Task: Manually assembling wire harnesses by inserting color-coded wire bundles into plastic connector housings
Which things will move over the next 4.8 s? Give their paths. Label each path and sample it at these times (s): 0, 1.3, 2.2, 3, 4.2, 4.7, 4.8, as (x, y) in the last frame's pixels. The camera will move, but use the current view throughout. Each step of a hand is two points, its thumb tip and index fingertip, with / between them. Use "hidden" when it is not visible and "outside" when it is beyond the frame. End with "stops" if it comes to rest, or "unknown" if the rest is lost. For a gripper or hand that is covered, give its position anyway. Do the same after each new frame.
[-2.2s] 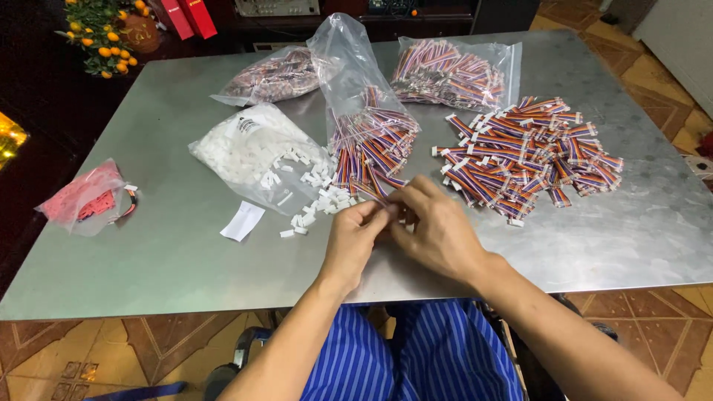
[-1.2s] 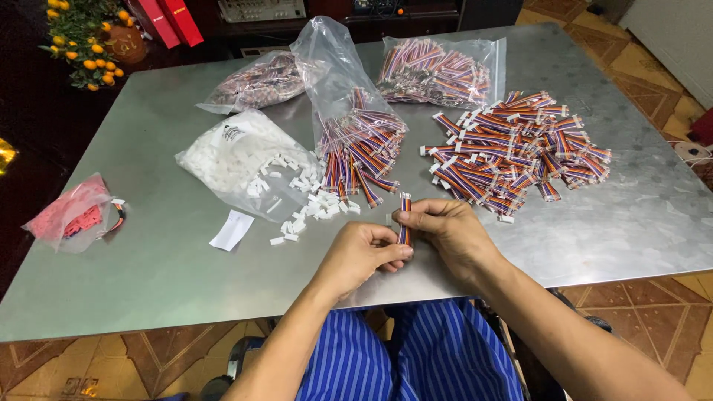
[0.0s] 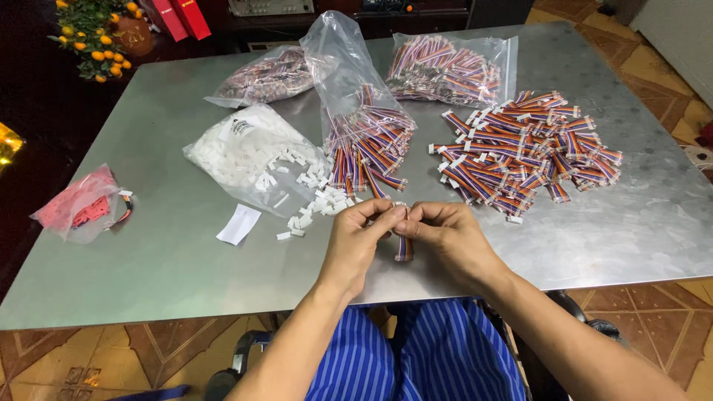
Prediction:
multicolored ribbon wire bundle: (403, 235) (433, 194) (419, 204) (422, 215) (414, 219) stops
small white connector housing: hidden hidden (383, 209) (393, 205) (399, 213) stops
left hand: (405, 207)/(405, 212) (388, 227)/(395, 201) (388, 216)/(384, 206) (387, 207)/(392, 196) (396, 212)/(399, 199) (391, 220)/(396, 204) (392, 219)/(398, 204)
right hand: (389, 229)/(400, 240) (422, 190)/(425, 196) (415, 205)/(415, 208) (403, 214)/(405, 220) (409, 217)/(411, 227) (407, 218)/(407, 220) (409, 214)/(406, 221)

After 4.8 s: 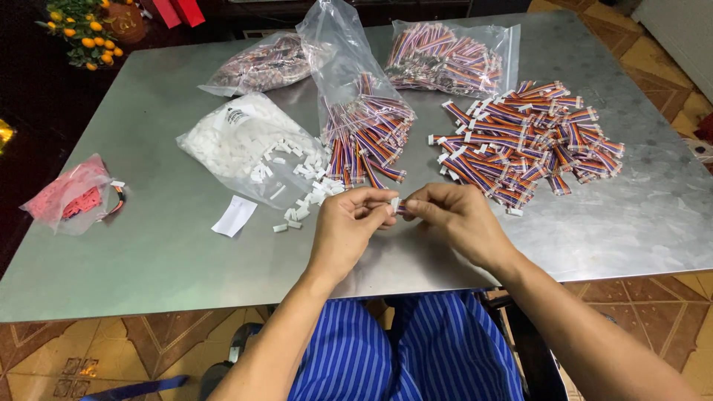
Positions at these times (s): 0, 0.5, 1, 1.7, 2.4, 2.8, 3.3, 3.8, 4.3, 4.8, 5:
multicolored ribbon wire bundle: (408, 208) (409, 208) (406, 207) (412, 221) (403, 208) (411, 205) (494, 173) stops
multicolored ribbon wire bundle: (373, 177) (373, 177) (373, 177) (373, 177) (373, 177) (373, 177) (374, 175) (399, 186) (414, 193) (426, 217) (424, 223)
small white connector housing: (394, 205) (395, 204) (392, 202) (396, 205) (391, 201) (400, 200) (465, 173) stops
left hand: (391, 210)/(396, 195) (394, 208)/(396, 194) (390, 197)/(396, 196) (395, 196)/(401, 209) (388, 193)/(393, 211) (391, 201)/(395, 216) (356, 198)/(358, 192) (386, 198)/(389, 199) (408, 226)/(409, 226) (418, 243)/(423, 244) (418, 216)/(409, 206)
right hand: (408, 205)/(405, 212) (401, 217)/(404, 221) (397, 214)/(402, 218) (402, 206)/(401, 212) (396, 213)/(396, 220) (407, 208)/(405, 215) (374, 183)/(386, 175) (402, 190)/(405, 170) (404, 223)/(406, 217) (421, 206)/(423, 210) (413, 211)/(416, 216)

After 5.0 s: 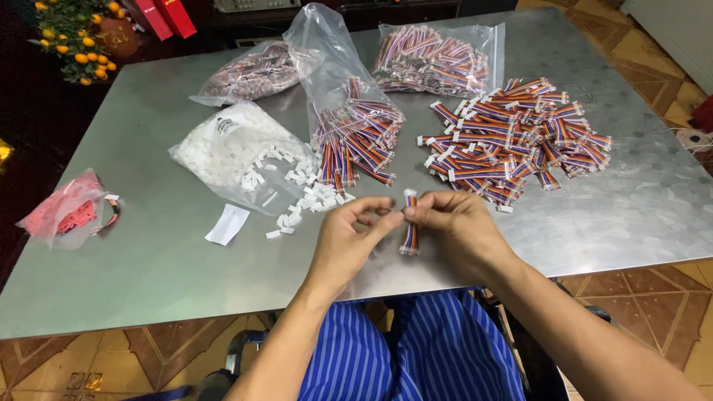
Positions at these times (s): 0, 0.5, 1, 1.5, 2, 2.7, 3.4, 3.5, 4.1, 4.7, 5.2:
multicolored ribbon wire bundle: (410, 224) (403, 246) (387, 225) (408, 194) (416, 191) (416, 192) (414, 197) (414, 198) (412, 207) (413, 210) (407, 213)
small white connector housing: hidden hidden hidden hidden hidden hidden (382, 198) (382, 199) (387, 201) (390, 204) (395, 210)
heap of loose white connector housings: (313, 202) (313, 202) (313, 202) (316, 201) (350, 203) (364, 210) (336, 192) stops
left hand: (404, 217)/(396, 208) (402, 223)/(397, 219) (388, 209)/(386, 215) (297, 232)/(288, 218) (347, 216)/(345, 186) (383, 230)/(376, 215) (383, 202)/(381, 192) (386, 206)/(386, 191) (382, 198)/(388, 189) (386, 200)/(392, 191) (390, 208)/(396, 196)
right hand: (399, 213)/(403, 218) (390, 235)/(398, 243) (389, 219)/(392, 233) (404, 192)/(406, 199) (417, 190)/(418, 196) (413, 190)/(415, 196) (413, 199)/(415, 206) (413, 199)/(414, 206) (404, 208)/(404, 213) (402, 210)/(404, 216) (403, 215)/(402, 226)

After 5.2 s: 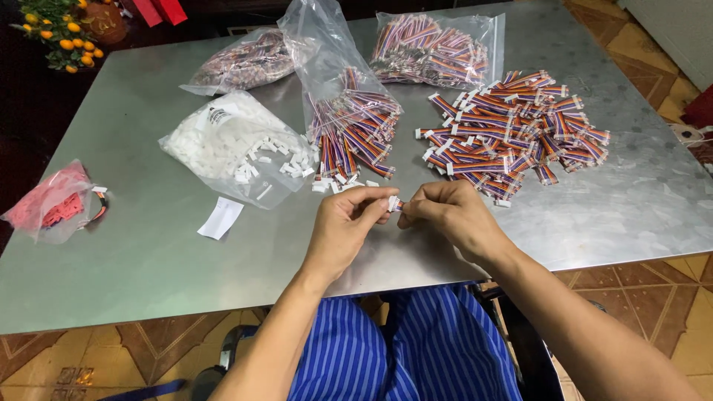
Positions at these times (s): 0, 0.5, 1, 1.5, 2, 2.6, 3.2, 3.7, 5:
multicolored ribbon wire bundle: (405, 207) (407, 208) (402, 208) (404, 207) (403, 204) (403, 205) (401, 203) (397, 210) (391, 211)
left hand: (388, 203)/(395, 190) (384, 212)/(391, 197) (389, 211)/(396, 197) (386, 206)/(392, 191) (386, 203)/(390, 188) (385, 204)/(391, 191) (385, 199)/(392, 187) (388, 194)/(396, 190) (380, 196)/(381, 219)
right hand: (401, 209)/(400, 220) (402, 212)/(402, 211) (398, 208)/(398, 212) (395, 217)/(400, 220) (399, 212)/(401, 219) (392, 216)/(398, 221) (392, 208)/(395, 214) (390, 211)/(391, 216) (387, 218)/(387, 227)

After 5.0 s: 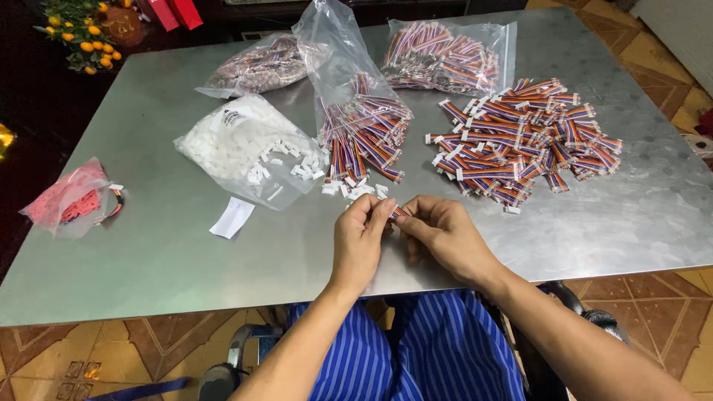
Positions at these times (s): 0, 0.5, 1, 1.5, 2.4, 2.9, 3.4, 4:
multicolored ribbon wire bundle: (400, 215) (399, 215) (467, 176) hidden hidden hidden hidden hidden
multicolored ribbon wire bundle: (387, 172) (387, 172) (387, 172) (379, 166) (410, 193) (422, 216) (418, 247) (425, 193)
small white connector housing: (392, 209) (390, 210) (458, 174) (458, 175) hidden hidden hidden hidden
left hand: (390, 200)/(390, 222) (387, 199)/(388, 222) (338, 184)/(352, 180) (362, 191)/(361, 187) (402, 224)/(405, 221) (411, 239)/(415, 239) (412, 216)/(408, 215) (362, 233)/(359, 218)
right hand: (396, 222)/(396, 230) (399, 219)/(397, 230) (465, 168)/(466, 162) (378, 165)/(386, 157) (399, 217)/(400, 211) (408, 206)/(414, 211) (400, 239)/(408, 246) (421, 190)/(422, 198)

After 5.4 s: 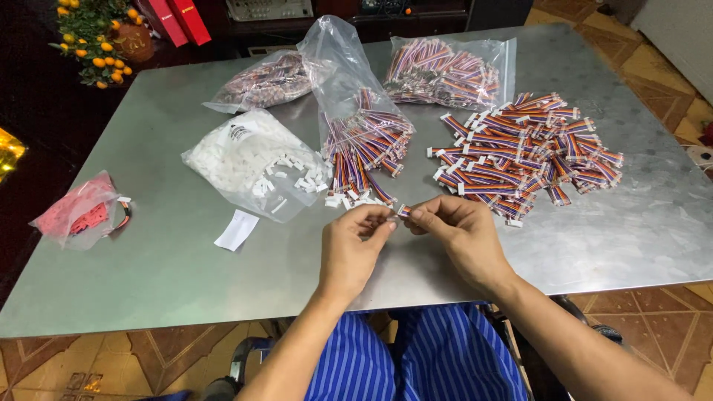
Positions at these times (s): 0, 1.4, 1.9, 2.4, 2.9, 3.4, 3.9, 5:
multicolored ribbon wire bundle: (413, 215) (408, 223) (409, 224) (416, 225) (407, 226) (407, 226) (404, 225) (401, 225)
left hand: (392, 224)/(394, 214) (391, 213)/(399, 203) (392, 214)/(398, 205) (391, 224)/(399, 211) (394, 224)/(402, 212) (392, 222)/(399, 209) (390, 220)/(397, 208) (387, 212)/(392, 230)
right hand: (409, 213)/(409, 218) (409, 221)/(408, 226) (407, 223)/(408, 232) (408, 229)/(406, 231) (408, 223)/(406, 230) (404, 233)/(405, 240) (402, 228)/(404, 234) (394, 230)/(396, 236)

